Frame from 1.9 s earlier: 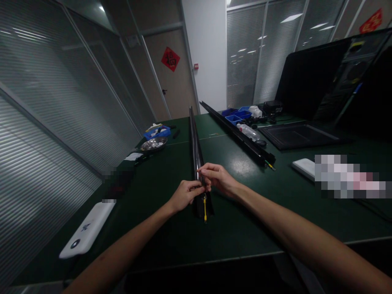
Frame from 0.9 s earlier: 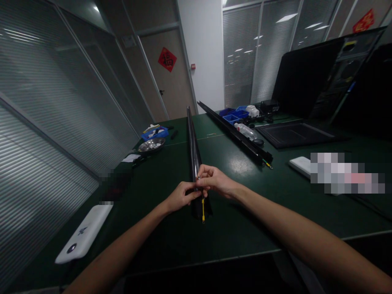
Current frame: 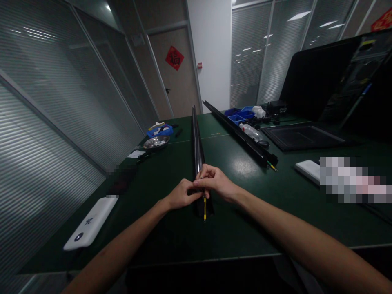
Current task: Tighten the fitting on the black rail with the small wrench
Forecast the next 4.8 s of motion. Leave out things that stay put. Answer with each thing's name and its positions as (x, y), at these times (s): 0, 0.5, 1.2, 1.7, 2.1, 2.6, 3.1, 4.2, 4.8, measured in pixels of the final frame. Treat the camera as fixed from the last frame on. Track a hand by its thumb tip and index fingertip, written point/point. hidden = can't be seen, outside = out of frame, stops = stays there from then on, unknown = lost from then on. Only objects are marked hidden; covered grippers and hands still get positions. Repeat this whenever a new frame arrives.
left hand: (204, 195)/(207, 197) (205, 192)/(206, 196) (206, 194)/(208, 193) (206, 193)/(207, 194) (205, 191)/(207, 192) (206, 190)/(208, 192) (205, 188)/(207, 190) (207, 189)/(208, 190) (208, 189)/(208, 187)
right hand: (196, 185)/(203, 180) (198, 177)/(192, 176) (198, 178)/(198, 183) (199, 177)/(202, 180) (201, 175)/(204, 176) (202, 174)/(207, 174) (203, 173)/(207, 173) (208, 166)/(205, 169) (208, 165)/(203, 168)

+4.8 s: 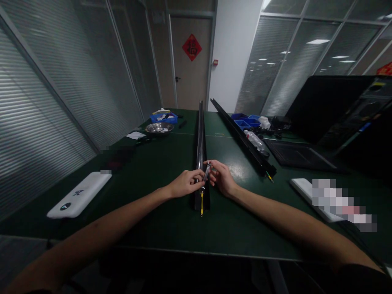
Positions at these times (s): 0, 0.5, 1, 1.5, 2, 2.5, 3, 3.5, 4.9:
right hand: (211, 162)/(205, 163) (209, 162)/(204, 163) (209, 162)/(203, 165) (208, 162)/(203, 164) (209, 163)/(207, 164) (208, 163)/(205, 163) (208, 164)/(203, 163) (204, 172)/(203, 178) (203, 174)/(203, 181)

